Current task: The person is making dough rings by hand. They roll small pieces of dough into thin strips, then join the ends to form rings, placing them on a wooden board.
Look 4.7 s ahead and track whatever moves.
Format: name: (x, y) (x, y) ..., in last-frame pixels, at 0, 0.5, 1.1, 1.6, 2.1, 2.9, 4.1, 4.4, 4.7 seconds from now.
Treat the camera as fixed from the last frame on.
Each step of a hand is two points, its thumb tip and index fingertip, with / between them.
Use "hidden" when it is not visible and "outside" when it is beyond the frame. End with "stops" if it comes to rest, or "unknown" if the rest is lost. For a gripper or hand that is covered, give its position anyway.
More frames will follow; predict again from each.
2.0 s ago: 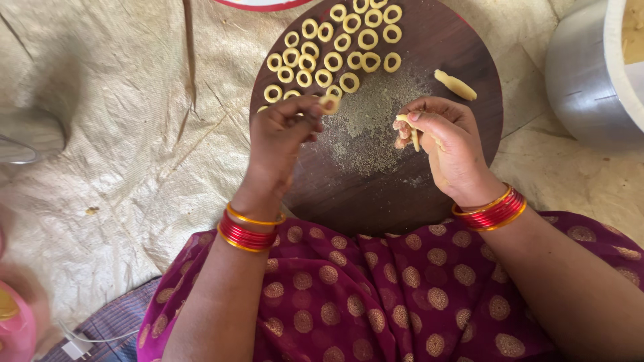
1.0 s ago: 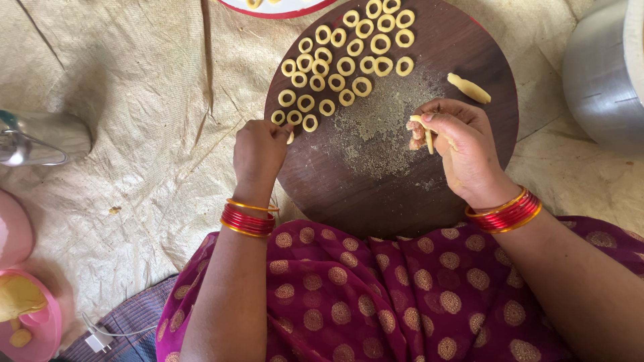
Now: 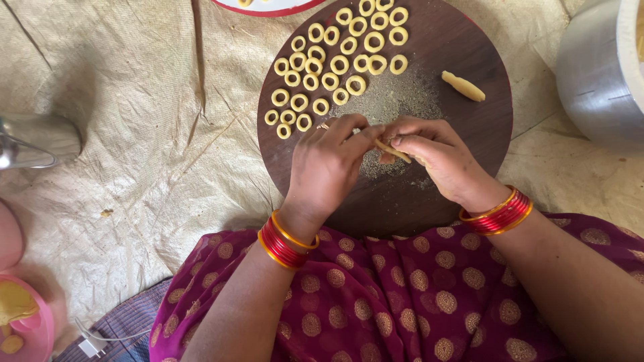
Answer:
thin dough strip: (391, 151) (376, 130) (383, 126) (379, 128) (392, 128) (406, 118) (401, 127) (390, 144) (387, 149)
small dough ring: hidden hidden hidden hidden hidden (367, 125) (326, 129) stops
left hand: (367, 136)/(380, 128) (363, 137)/(360, 126) (368, 140)/(376, 139) (375, 129)/(377, 117) (379, 134)/(381, 123) (366, 132)/(372, 126) (323, 126)/(328, 119) (376, 148)/(385, 129) (382, 156)/(374, 150)
right hand: (401, 139)/(385, 144) (392, 137)/(386, 122) (396, 134)/(393, 118) (391, 137)/(396, 112) (398, 131)/(398, 108) (417, 116)/(416, 94) (416, 114)/(407, 103) (403, 136)/(392, 113) (393, 153)/(389, 135)

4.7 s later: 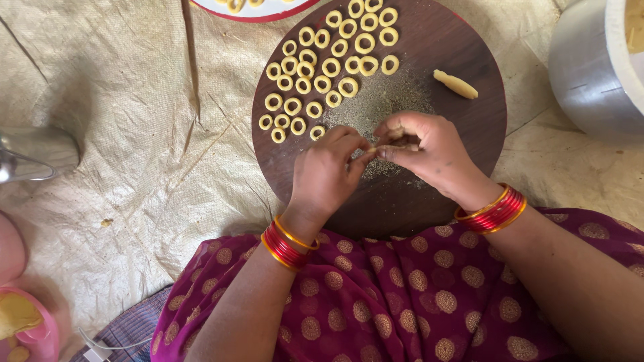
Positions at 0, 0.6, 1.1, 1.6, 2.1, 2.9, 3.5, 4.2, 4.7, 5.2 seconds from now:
thin dough strip: (376, 150) (383, 162) hidden hidden hidden hidden (399, 166) (396, 159) (389, 151) (383, 144)
left hand: (372, 157)/(364, 151) (292, 145)/(280, 143) (262, 143)/(256, 141) (264, 148)/(255, 146) (254, 139)/(229, 124) (262, 144)/(202, 103) (304, 134)/(285, 120) (387, 174)/(393, 172) (379, 164)/(385, 160) (379, 152)/(384, 146)
right hand: (382, 153)/(378, 136) (393, 158)/(377, 150) (343, 191)/(326, 139) (363, 208)/(342, 169) (340, 182)/(319, 141) (375, 219)/(355, 172) (413, 167)/(400, 155) (409, 157)/(402, 146) (411, 149)/(401, 140) (399, 165)/(399, 130)

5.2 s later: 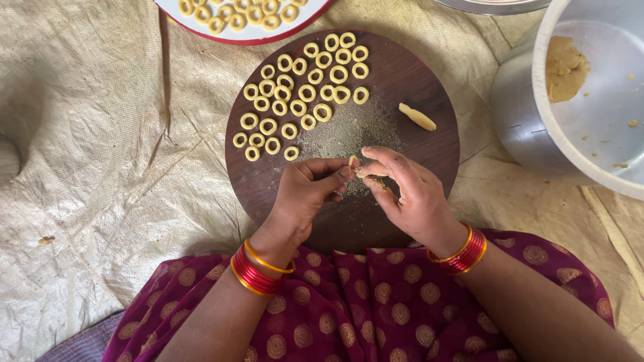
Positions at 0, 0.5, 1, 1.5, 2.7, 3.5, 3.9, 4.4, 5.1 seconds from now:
thin dough strip: (353, 162) (360, 165) (360, 170) (367, 184) (370, 177) (370, 182) (364, 177) (355, 180) (361, 179)
left hand: (349, 169)/(354, 164) (357, 177)/(356, 166) (359, 178)/(357, 174) (356, 188)/(363, 184) (361, 180)/(364, 177) (363, 182)/(361, 174) (343, 165)/(355, 173) (349, 178)/(356, 168) (349, 181)/(345, 155)
right hand: (367, 181)/(369, 150) (369, 177)/(385, 133) (382, 165)/(374, 151) (378, 175)/(367, 171) (385, 168)/(373, 168) (382, 172)/(370, 172) (376, 174)/(369, 169) (362, 191)/(365, 168) (363, 191)/(363, 155)

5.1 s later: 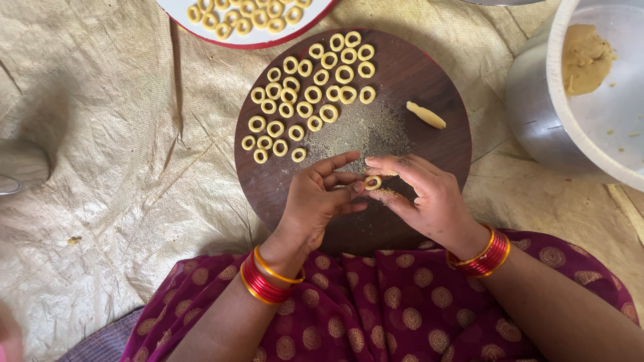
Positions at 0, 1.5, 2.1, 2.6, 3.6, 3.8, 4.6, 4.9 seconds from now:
thin dough strip: (372, 182) (370, 184) (367, 184) (369, 184) (329, 162) (326, 160) (313, 153) (249, 152)
left hand: (360, 185)/(357, 156) (363, 190)/(358, 155) (362, 194)/(361, 184) (363, 191)/(362, 184) (323, 168)/(325, 164) (297, 146)/(297, 144) (307, 151)/(304, 149) (249, 155)/(244, 155)
right hand: (374, 195)/(372, 159) (379, 187)/(372, 170) (382, 180)/(374, 156) (382, 185)/(372, 160) (392, 171)/(379, 161) (393, 170)/(381, 158) (396, 170)/(384, 160) (400, 170)/(388, 159)

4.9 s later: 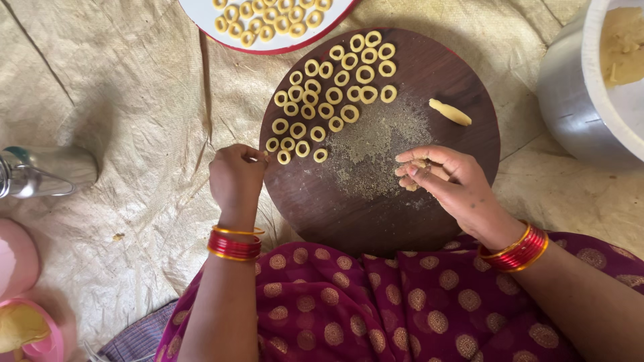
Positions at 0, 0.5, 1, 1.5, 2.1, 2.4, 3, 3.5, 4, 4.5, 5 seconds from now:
round wooden board: (379, 142) (379, 142) (379, 142) (367, 146) (379, 156) (381, 167) (388, 166) (382, 165) (386, 156) (385, 147) (379, 144)
white red-rimmed plate of dough rings: (269, 20) (269, 20) (269, 20) (269, 20) (269, 20) outside outside (223, 15) stops
thick elongated dough piece: (451, 113) (451, 113) (451, 113) (451, 113) (451, 113) (451, 113) (451, 113) (451, 113) (451, 113) (451, 113) (379, 190)
thin dough strip: (265, 155) (268, 159) (247, 185) stops
left hand: (265, 159)/(260, 159) (263, 160)/(266, 160) (259, 156)/(250, 145) (257, 160)/(262, 152) (208, 71)/(215, 68) (191, 55)/(206, 52) (212, 62)/(224, 49) (220, 120)/(228, 117) (286, 182)/(291, 185) (283, 156)/(287, 160) (292, 164)/(293, 171)
right hand: (411, 170)/(399, 160) (411, 169)/(399, 158) (463, 134)/(454, 124) (499, 118)/(500, 118) (500, 143)/(503, 139) (505, 156)/(504, 152) (512, 153)/(508, 148) (510, 134)/(513, 123) (500, 120)/(506, 116) (511, 123)/(519, 118) (398, 186)/(388, 173)

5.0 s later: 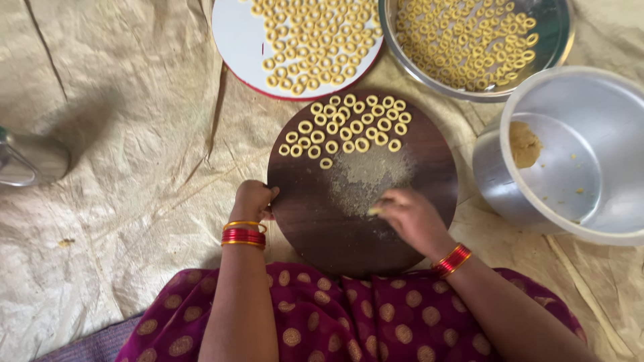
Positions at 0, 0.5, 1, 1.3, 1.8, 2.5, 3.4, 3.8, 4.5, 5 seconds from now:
thick elongated dough piece: (376, 210) hidden hidden hidden hidden (381, 207) (358, 181) (370, 225) (361, 211) (371, 223)
left hand: (279, 186)/(277, 194) (315, 217)/(263, 154) (313, 218)/(262, 141) (313, 214)/(262, 138) (314, 215)/(263, 137) (314, 210)/(262, 137) (315, 213)/(261, 138) (317, 215)/(266, 143) (319, 221)/(261, 146) (319, 222)/(262, 150)
right hand: (383, 214)/(378, 202) (343, 156)/(358, 116) (351, 203)/(357, 161) (338, 194)/(350, 148) (325, 152)/(337, 110) (335, 246)/(341, 198) (351, 167)/(360, 128) (373, 251)/(372, 207) (364, 210)/(359, 172) (388, 234)/(380, 200)

